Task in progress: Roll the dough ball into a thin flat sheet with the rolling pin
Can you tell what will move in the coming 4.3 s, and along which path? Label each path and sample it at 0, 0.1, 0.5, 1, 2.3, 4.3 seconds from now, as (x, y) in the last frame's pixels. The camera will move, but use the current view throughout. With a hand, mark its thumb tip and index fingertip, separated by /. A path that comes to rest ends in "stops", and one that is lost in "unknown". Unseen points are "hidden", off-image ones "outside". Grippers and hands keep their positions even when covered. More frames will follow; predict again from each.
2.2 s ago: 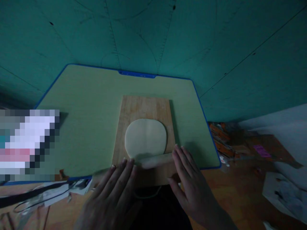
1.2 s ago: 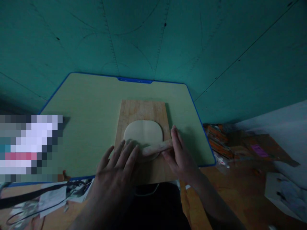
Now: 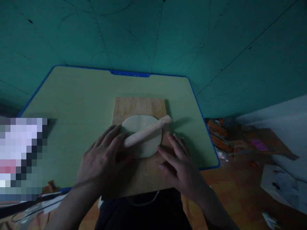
wooden rolling pin: (141, 136) (140, 134) (137, 129) (34, 125) (59, 128) (55, 125)
flat round dough sheet: (141, 137) (141, 137) (141, 137) (141, 132) (146, 125) (144, 123)
left hand: (133, 151)/(128, 135) (131, 148)/(126, 135) (122, 143)/(122, 136) (79, 150)/(83, 150) (83, 147)/(83, 143) (83, 155)/(88, 147)
right hand: (162, 163)/(157, 148) (163, 160)/(159, 144) (156, 166)/(151, 152) (144, 152)/(136, 148) (147, 125)/(146, 110) (139, 146)/(137, 129)

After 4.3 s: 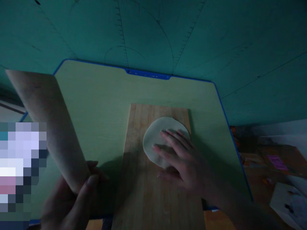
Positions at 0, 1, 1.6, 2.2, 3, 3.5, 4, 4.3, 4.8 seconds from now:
wooden rolling pin: (60, 137) (143, 167) (155, 175) (139, 176) (127, 181) (159, 173) (157, 177) (156, 185) (165, 160)
flat round dough sheet: (165, 141) (165, 196) stops
left hand: (91, 178)/(97, 163) (120, 198)/(121, 188) (142, 222)/(167, 208) outside/(142, 221) outside/(122, 218) outside/(181, 211) (115, 222)/(159, 211) (119, 200)/(141, 183) (161, 134)/(154, 119)
right hand: (157, 172)/(154, 146) (206, 178)/(204, 150) (160, 157)/(156, 135) (134, 140)/(128, 124) (113, 142)/(111, 125) (165, 147)/(158, 129) (162, 141)/(153, 134) (189, 165)/(187, 173) (189, 158)/(182, 144)

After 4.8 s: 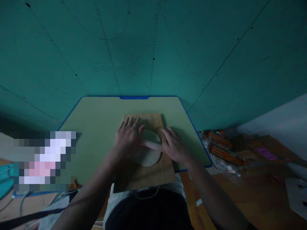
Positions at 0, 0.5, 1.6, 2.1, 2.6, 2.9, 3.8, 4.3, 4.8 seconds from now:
wooden rolling pin: (148, 144) (146, 158) (152, 158) (96, 133) (96, 132) (137, 142) (147, 150) (146, 158) (146, 155)
flat round dough sheet: (145, 149) (145, 149) (145, 149) (144, 149) (146, 141) stops
left hand: (142, 127)/(139, 120) (132, 155)/(135, 142) (140, 154)/(138, 144) (100, 150)/(103, 154) (99, 149)/(103, 153) (124, 153)/(122, 151) (137, 148)/(135, 137) (136, 167)/(134, 150) (137, 162)/(135, 151)
right hand: (164, 140)/(158, 133) (158, 164)/(156, 145) (179, 156)/(175, 147) (157, 146)/(156, 138) (156, 131)/(153, 127) (164, 121)/(162, 116) (157, 143)/(158, 133) (154, 160)/(156, 144) (153, 157)/(156, 146)

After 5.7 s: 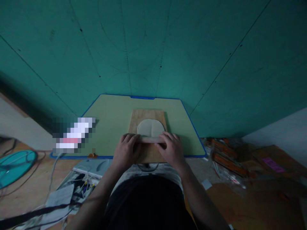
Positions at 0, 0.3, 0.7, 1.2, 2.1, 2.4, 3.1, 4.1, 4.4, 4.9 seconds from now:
wooden rolling pin: (150, 140) (149, 140) (149, 134) (150, 126) (150, 120) stops
left hand: (139, 143)/(141, 136) (140, 144)/(140, 135) (145, 132)/(141, 125) (140, 118)/(139, 119) (141, 105)/(138, 108) (142, 102)/(139, 104) unknown
right hand: (157, 142)/(158, 137) (156, 143)/(158, 135) (155, 127)/(158, 126) (158, 114)/(158, 116) (155, 106)/(155, 108) (155, 101)/(156, 103) (155, 98)/(156, 100) (156, 97)/(157, 100) stops

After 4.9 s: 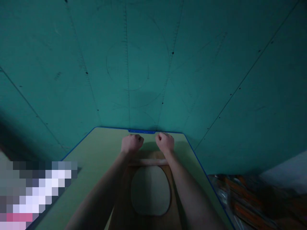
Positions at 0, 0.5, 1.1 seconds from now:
wooden rolling pin: (148, 162) (152, 170) (151, 175)
left hand: (140, 138)/(138, 142) (143, 148)/(141, 151) (142, 166)/(137, 166)
right hand: (159, 136)/(157, 139) (157, 143)/(158, 152) (154, 161)/(156, 168)

